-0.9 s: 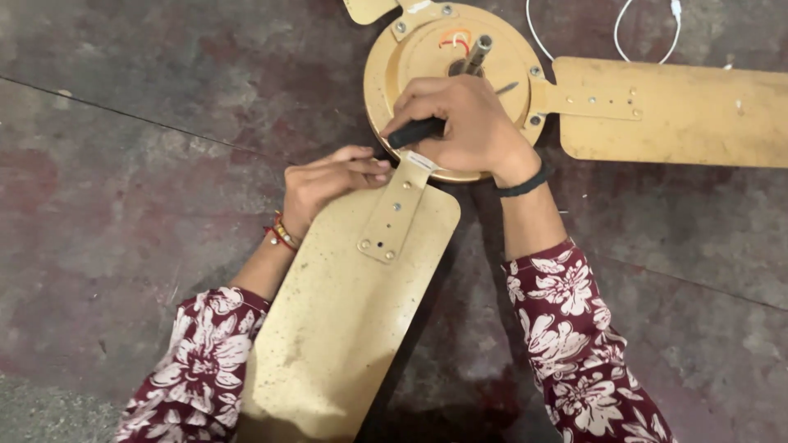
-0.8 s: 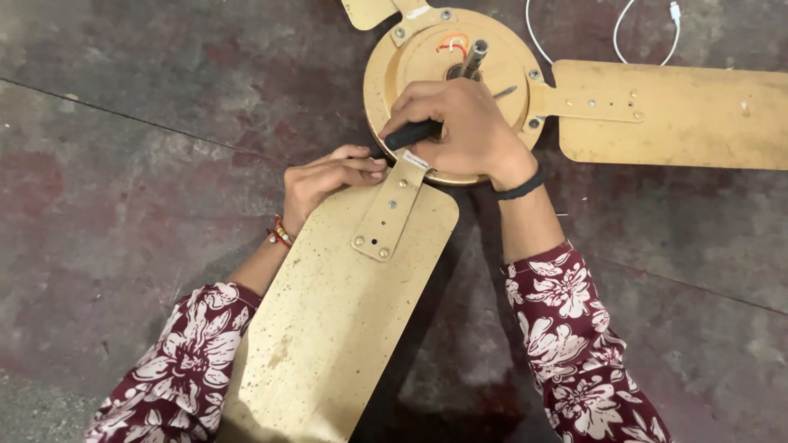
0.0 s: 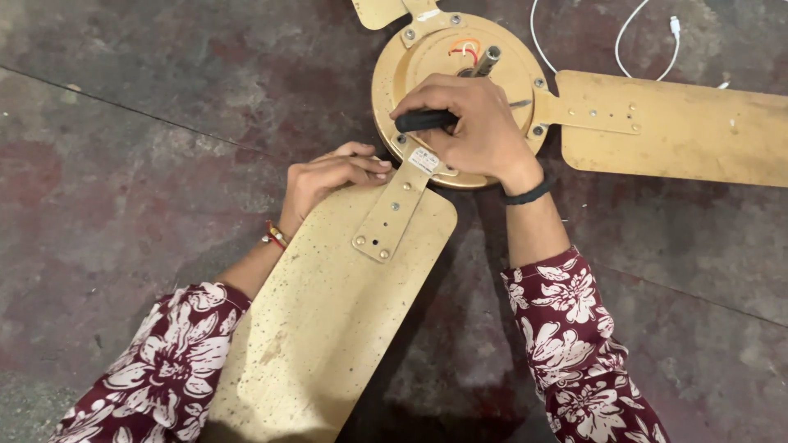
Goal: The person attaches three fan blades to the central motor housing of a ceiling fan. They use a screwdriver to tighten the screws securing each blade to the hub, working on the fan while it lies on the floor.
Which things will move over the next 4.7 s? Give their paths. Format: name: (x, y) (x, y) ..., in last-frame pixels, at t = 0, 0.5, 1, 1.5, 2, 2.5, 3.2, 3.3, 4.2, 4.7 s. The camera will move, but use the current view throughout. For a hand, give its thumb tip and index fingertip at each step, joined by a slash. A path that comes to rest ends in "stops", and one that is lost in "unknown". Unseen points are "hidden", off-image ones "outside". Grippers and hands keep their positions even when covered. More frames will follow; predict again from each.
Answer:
black-handled screwdriver: (448, 116) (453, 121) (451, 127) (441, 128) (437, 136) (437, 132) (421, 138) (421, 136) (492, 215) (492, 215)
right hand: (417, 135)/(402, 115) (419, 139)/(404, 119) (412, 148)/(405, 130) (412, 150)/(412, 130) (402, 153)/(419, 131) (425, 143)/(402, 125) (432, 155)/(399, 138) (419, 153)/(406, 133) (480, 185)/(453, 142) (495, 217)/(450, 176)

